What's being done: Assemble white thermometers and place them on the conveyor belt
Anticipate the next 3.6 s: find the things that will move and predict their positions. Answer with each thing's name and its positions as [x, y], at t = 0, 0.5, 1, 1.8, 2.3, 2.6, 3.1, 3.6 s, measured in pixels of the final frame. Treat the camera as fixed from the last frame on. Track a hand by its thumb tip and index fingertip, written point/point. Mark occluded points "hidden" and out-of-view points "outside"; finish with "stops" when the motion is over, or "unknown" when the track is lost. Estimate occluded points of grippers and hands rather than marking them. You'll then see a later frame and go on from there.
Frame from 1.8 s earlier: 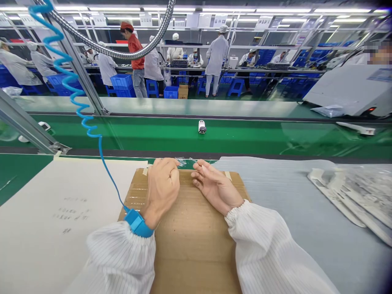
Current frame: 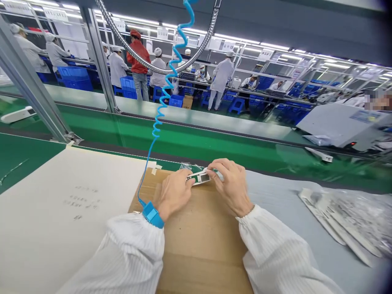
white thermometer body with green circuit board: [200, 176] [173, 159] [187, 170] [187, 166] [186, 167] [185, 167] [167, 157] [171, 154]
left hand: [192, 180]/[194, 176] [172, 165]/[172, 164] [184, 172]/[185, 171] [184, 172]/[184, 170] [180, 173]/[181, 171] [179, 172]/[180, 170] [165, 162]/[165, 161] [176, 160]/[176, 158]
right hand: [208, 170]/[208, 170] [195, 165]/[194, 169] [197, 160]/[196, 164] [196, 162]/[199, 165] [199, 167]/[198, 171] [197, 167]/[197, 172] [192, 165]/[193, 163] [222, 191]/[220, 187]

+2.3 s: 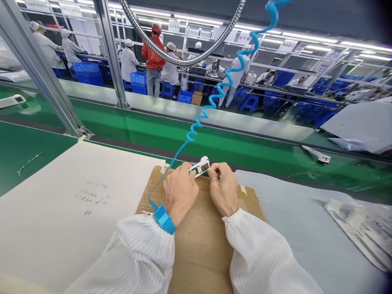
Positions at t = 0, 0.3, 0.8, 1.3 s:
white thermometer body with green circuit board: [198, 168] [198, 168] [178, 156] [182, 153]
left hand: [191, 173]/[192, 171] [190, 172]/[190, 170] [175, 161]/[174, 160] [188, 160]/[187, 158]
right hand: [212, 168]/[211, 173] [210, 169]/[210, 173] [203, 165]/[204, 163] [237, 197]/[234, 191]

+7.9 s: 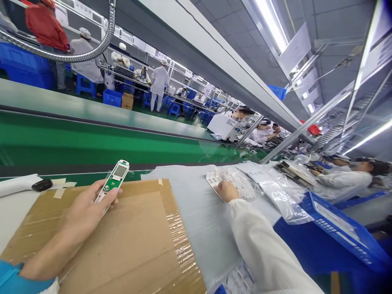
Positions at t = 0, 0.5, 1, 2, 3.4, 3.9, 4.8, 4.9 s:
white thermometer body with green circuit board: [112, 185] [106, 182] [108, 181] [112, 187] [136, 191] [114, 190] [77, 145] [72, 144]
white thermometer front cover: hidden hidden [196, 169] [126, 194] [135, 192] [115, 189] [77, 145] [72, 144]
left hand: [120, 187]/[117, 187] [124, 189]/[120, 184] [124, 190]/[121, 182] [128, 194]/[119, 189] [141, 206]/[136, 198] [131, 192]/[125, 174] [71, 152]/[70, 143] [64, 151]/[63, 145]

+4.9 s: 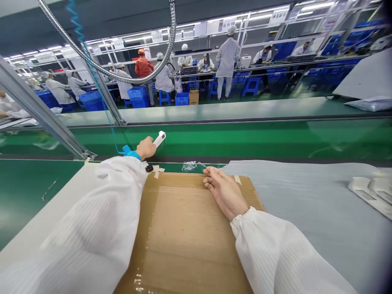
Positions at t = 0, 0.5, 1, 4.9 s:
white thermometer body with green circuit board: [137, 167] [139, 166] [200, 177] [191, 176]
white thermometer body with green circuit board: [157, 140] [145, 143] [145, 143] hidden
white thermometer front cover: [157, 140] [145, 143] [145, 143] hidden
white thermometer front cover: [374, 198] [374, 198] [374, 198] [200, 176]
left hand: [156, 146]/[155, 142] [142, 172]/[136, 172] [206, 181]/[205, 170] unknown
right hand: [210, 166]/[206, 169] [208, 167]/[206, 168] [211, 164]/[203, 171] [195, 175]/[200, 163]

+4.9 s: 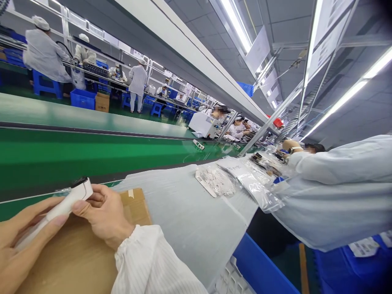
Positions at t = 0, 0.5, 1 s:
white thermometer body with green circuit board: [56, 214] [84, 211] [40, 226]
white thermometer front cover: [58, 214] [73, 212] [18, 231]
right hand: [54, 212]/[78, 190] [104, 179]/[90, 193] [68, 197]/[63, 205]

